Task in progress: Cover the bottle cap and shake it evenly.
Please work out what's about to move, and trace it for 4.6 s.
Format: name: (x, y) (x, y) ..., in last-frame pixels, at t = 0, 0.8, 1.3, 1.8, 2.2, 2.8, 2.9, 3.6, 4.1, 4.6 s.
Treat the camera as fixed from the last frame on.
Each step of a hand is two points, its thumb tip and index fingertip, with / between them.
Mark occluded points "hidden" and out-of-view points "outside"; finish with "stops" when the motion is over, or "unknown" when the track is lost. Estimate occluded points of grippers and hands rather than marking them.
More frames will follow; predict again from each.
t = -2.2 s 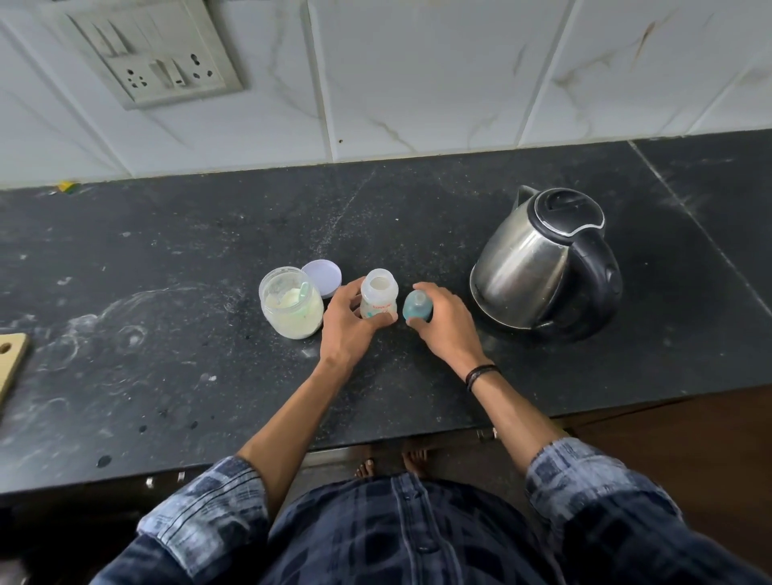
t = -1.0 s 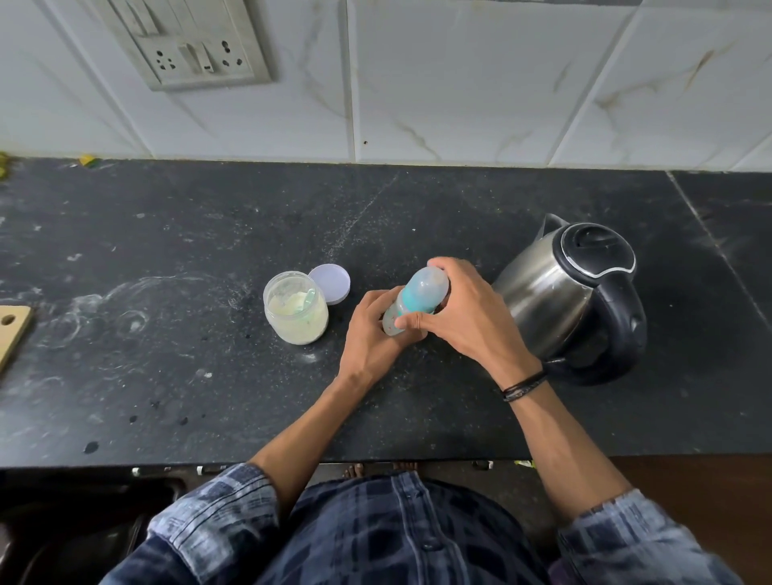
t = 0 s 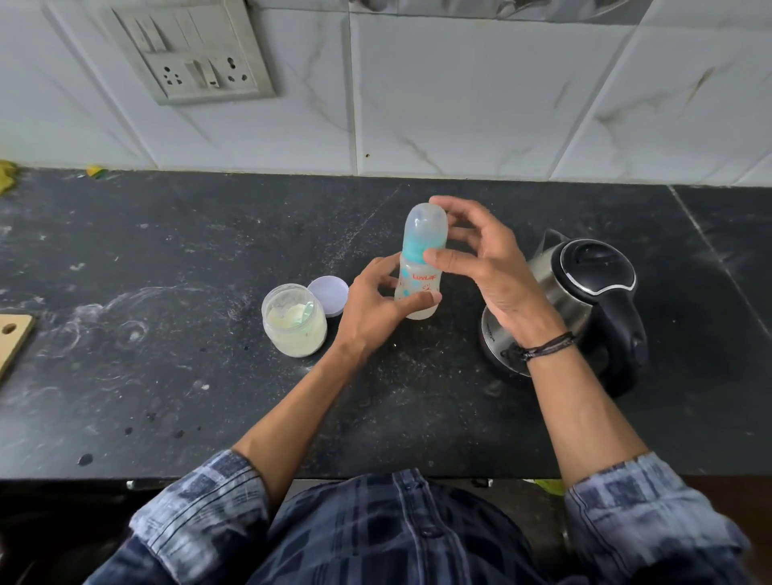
teal bottle cap with clear dome: (425, 233) (428, 226) (430, 234) (428, 233) (424, 237) (432, 241) (431, 240) (440, 248) (433, 246) (423, 247)
left hand: (436, 292)/(419, 258) (438, 284)/(421, 249) (439, 292)/(424, 256) (438, 289)/(421, 253) (434, 291)/(416, 251) (439, 293)/(424, 253) (438, 292)/(420, 252) (447, 299)/(437, 255) (444, 296)/(430, 259) (437, 284)/(430, 250)
right hand: (428, 252)/(434, 201) (422, 247)/(433, 198) (435, 258)/(430, 207) (426, 265)/(430, 212) (418, 266)/(428, 209) (409, 268)/(441, 205) (420, 266)/(441, 207) (409, 274)/(441, 233) (415, 268)/(433, 231) (399, 267)/(420, 234)

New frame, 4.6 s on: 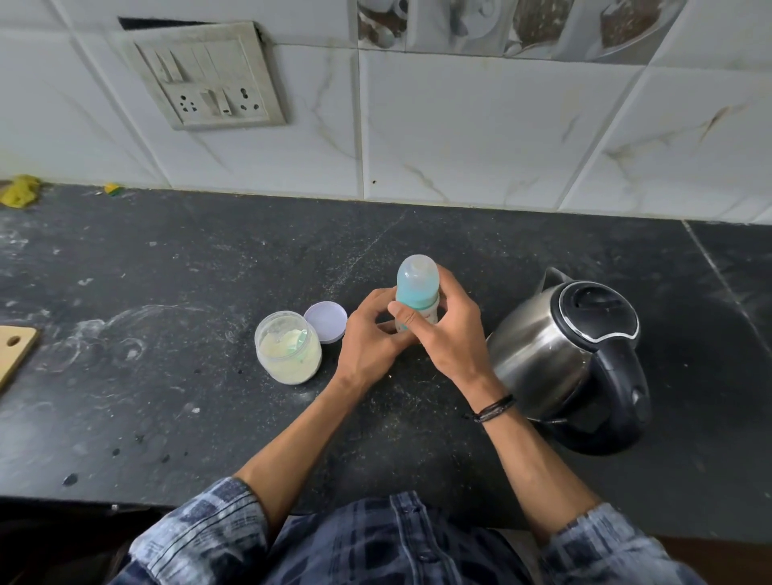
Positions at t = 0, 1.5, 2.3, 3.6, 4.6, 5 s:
clear printed baby bottle: (415, 320) (407, 307) (411, 316) (416, 302) (461, 254) (479, 237)
teal bottle cap with clear dome: (417, 281) (410, 270) (413, 273) (456, 270) (544, 230) (562, 214)
left hand: (430, 319)/(423, 286) (422, 306)/(407, 276) (425, 335)/(410, 297) (378, 332)/(390, 303) (386, 334)/(398, 312) (387, 350)/(397, 333)
right hand: (391, 301)/(415, 267) (394, 301)/(412, 261) (397, 296)/(423, 258) (408, 292)/(448, 262) (478, 241)/(516, 223) (489, 222)/(518, 206)

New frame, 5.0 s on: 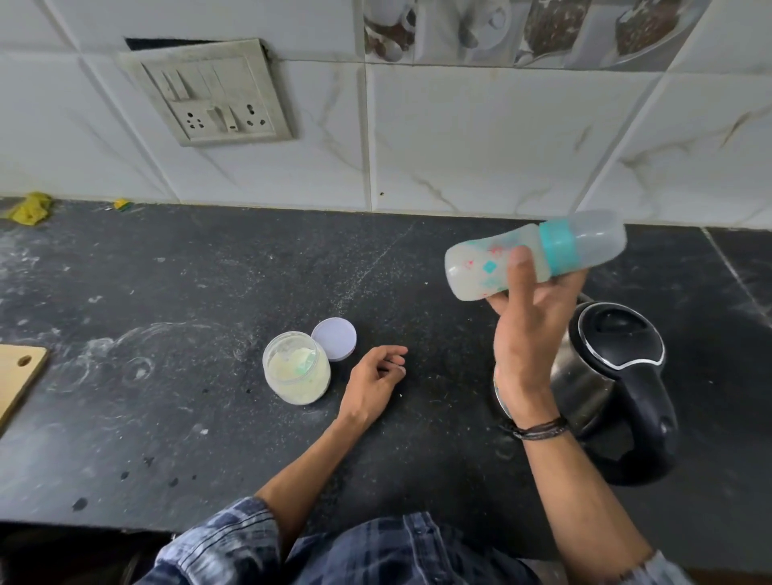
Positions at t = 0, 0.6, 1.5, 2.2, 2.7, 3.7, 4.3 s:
clear printed baby bottle: (493, 263) (432, 293) (444, 309) (498, 272) (469, 297) (446, 315) (457, 313)
teal bottle cap with clear dome: (581, 241) (493, 248) (500, 257) (597, 258) (555, 265) (501, 257) (518, 258)
right hand: (505, 250)/(534, 230) (442, 275)/(473, 248) (459, 285)/(484, 263) (509, 262)/(545, 246) (479, 279)/(509, 255) (449, 291)/(475, 263) (459, 291)/(484, 262)

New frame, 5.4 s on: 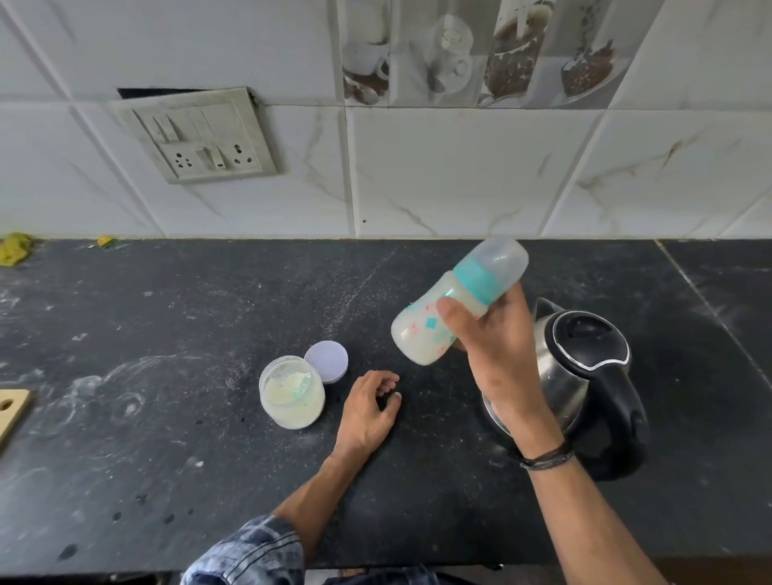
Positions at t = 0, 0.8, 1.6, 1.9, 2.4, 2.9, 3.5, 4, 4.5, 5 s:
clear printed baby bottle: (432, 323) (443, 319) (445, 324) (443, 326) (464, 315) (454, 311) (435, 331) (438, 331) (442, 322) (444, 324)
teal bottle cap with clear dome: (491, 269) (491, 267) (482, 267) (487, 270) (523, 263) (513, 260) (479, 283) (471, 286) (484, 278) (485, 279)
right hand: (436, 308)/(459, 277) (445, 294)/(465, 271) (444, 296)/(461, 278) (443, 300)/(461, 277) (463, 290)/(483, 270) (456, 291)/(477, 272) (433, 309)/(460, 282) (427, 311)/(460, 287) (437, 300)/(473, 276) (438, 303)/(477, 276)

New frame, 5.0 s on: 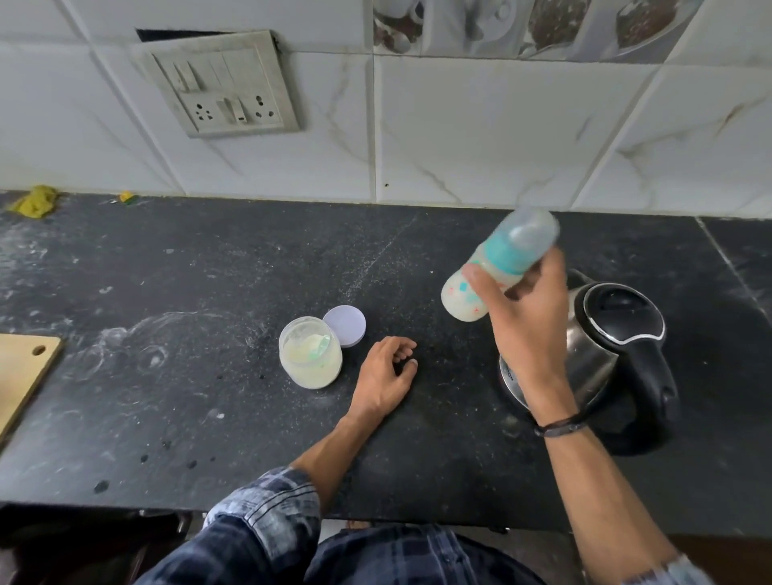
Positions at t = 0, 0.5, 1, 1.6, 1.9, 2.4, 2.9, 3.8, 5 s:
clear printed baby bottle: (474, 286) (459, 293) (462, 294) (455, 285) (460, 282) (470, 290) (482, 281) (469, 302) (471, 290)
teal bottle cap with clear dome: (522, 240) (487, 239) (484, 237) (487, 233) (514, 235) (521, 248) (547, 240) (523, 258) (552, 260)
right hand: (470, 263)/(512, 237) (445, 271)/(484, 244) (443, 269)/(481, 243) (436, 269)/(477, 232) (454, 265)/(492, 228) (466, 275)/(503, 241) (487, 268)/(504, 246) (483, 284)/(490, 262) (479, 282)/(519, 254)

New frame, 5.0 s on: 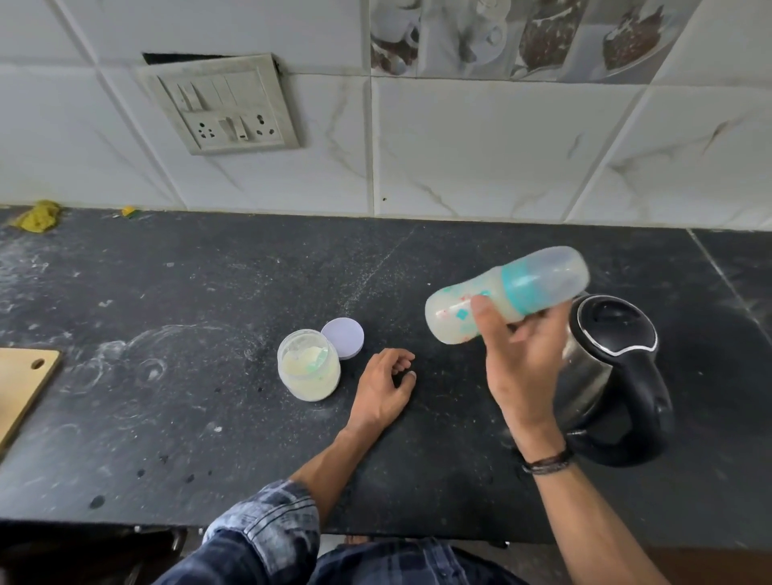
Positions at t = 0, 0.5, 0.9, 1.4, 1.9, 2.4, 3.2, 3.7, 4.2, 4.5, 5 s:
clear printed baby bottle: (467, 308) (478, 309) (459, 345) (466, 342) (469, 313) (454, 313) (456, 328) (453, 332) (450, 336) stops
teal bottle cap with clear dome: (544, 279) (549, 277) (477, 307) (499, 300) (523, 292) (505, 291) (489, 296) (484, 295) (480, 300) (491, 310) (490, 310)
right hand: (475, 300)/(513, 273) (480, 298)/(525, 271) (443, 335)/(478, 301) (459, 328)/(485, 295) (463, 311)/(506, 284) (451, 313)/(497, 281) (448, 318)/(491, 292) (445, 321)/(487, 292) (441, 325)/(482, 296) stops

